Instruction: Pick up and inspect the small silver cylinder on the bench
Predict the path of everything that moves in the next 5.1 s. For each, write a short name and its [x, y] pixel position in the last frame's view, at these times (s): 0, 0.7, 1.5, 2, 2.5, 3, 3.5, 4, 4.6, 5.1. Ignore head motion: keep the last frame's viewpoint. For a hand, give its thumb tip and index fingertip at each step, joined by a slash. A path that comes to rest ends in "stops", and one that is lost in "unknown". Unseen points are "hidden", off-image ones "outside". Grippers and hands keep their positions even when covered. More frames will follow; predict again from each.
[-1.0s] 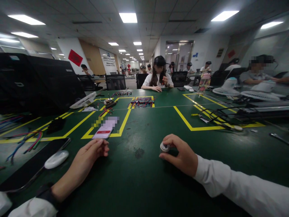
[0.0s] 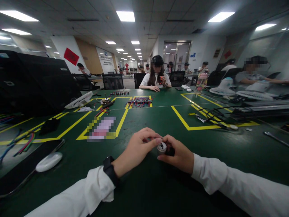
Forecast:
small silver cylinder motor: [162, 149] [162, 149] [245, 130] [247, 133] stops
tiny metal gear: [162, 141] [152, 153] [150, 155] [150, 155] hidden hidden hidden hidden hidden hidden
left hand: [160, 140]/[162, 141] [149, 155]/[154, 151] [103, 140]/[103, 145] stops
right hand: [159, 159]/[160, 146] [159, 159]/[159, 146] [236, 128]/[247, 126] [195, 141]/[192, 129] [166, 143]/[166, 144] unknown

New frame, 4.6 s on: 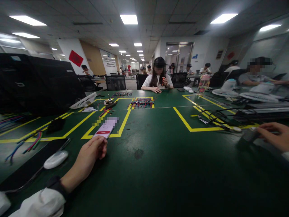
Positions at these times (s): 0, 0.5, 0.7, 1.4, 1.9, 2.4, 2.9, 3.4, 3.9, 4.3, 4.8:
small silver cylinder motor: [250, 134] [250, 134] [250, 134] [250, 135] [242, 127] [171, 146] [165, 144] [159, 150] [162, 149] [163, 150] [230, 132]
tiny metal gear: hidden hidden hidden hidden hidden hidden hidden hidden [158, 132] [156, 154] [156, 154]
left hand: [105, 138]/[106, 142] [106, 138]/[107, 142] [107, 138]/[108, 142] [106, 139]/[107, 142] [108, 139]/[108, 143] [109, 140]/[109, 144] [115, 140]/[115, 144] [153, 143]/[156, 142] [157, 137]/[159, 136] [154, 155]/[158, 153] [119, 148]/[122, 144]
right hand: [256, 130]/[260, 129] [257, 130]/[258, 127] [260, 130]/[259, 125] [253, 130]/[258, 131] [235, 130]/[242, 124] [172, 138]/[167, 142] [165, 148]/[169, 137] [157, 162]/[160, 141] [160, 159]/[162, 142] [161, 160]/[162, 144] [224, 134]/[233, 126]

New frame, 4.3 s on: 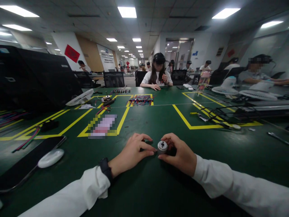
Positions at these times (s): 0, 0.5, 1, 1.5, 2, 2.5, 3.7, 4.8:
small silver cylinder motor: [162, 148] [230, 130] [253, 135] [253, 135] [253, 135] [253, 135] [253, 135] [215, 129]
tiny metal gear: [155, 151] [155, 152] [155, 152] [183, 124] hidden hidden hidden hidden
left hand: [154, 153]/[157, 151] [117, 146]/[121, 142] [101, 141]/[104, 143] [99, 143]/[103, 146] [102, 142]/[105, 146] [101, 143]/[105, 146] [101, 142]/[104, 146] [104, 140]/[107, 143]
right hand: [160, 158]/[162, 141] [224, 131]/[233, 124] [197, 143]/[196, 132] [186, 126]/[184, 125] [252, 130]/[258, 128] [256, 130]/[264, 128] [251, 132]/[261, 125] [210, 134]/[220, 121]

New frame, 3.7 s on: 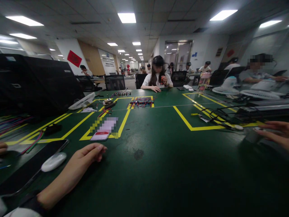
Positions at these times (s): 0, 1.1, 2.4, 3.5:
small silver cylinder motor: [254, 135] [216, 131] [163, 147] [165, 147]
left hand: [103, 146]/[106, 149] [105, 144]/[108, 147] [157, 129]/[159, 130] [151, 132]/[152, 139]
right hand: [254, 132]/[264, 125] [212, 136]/[221, 122] [162, 157]/[162, 144] [164, 154]/[163, 138]

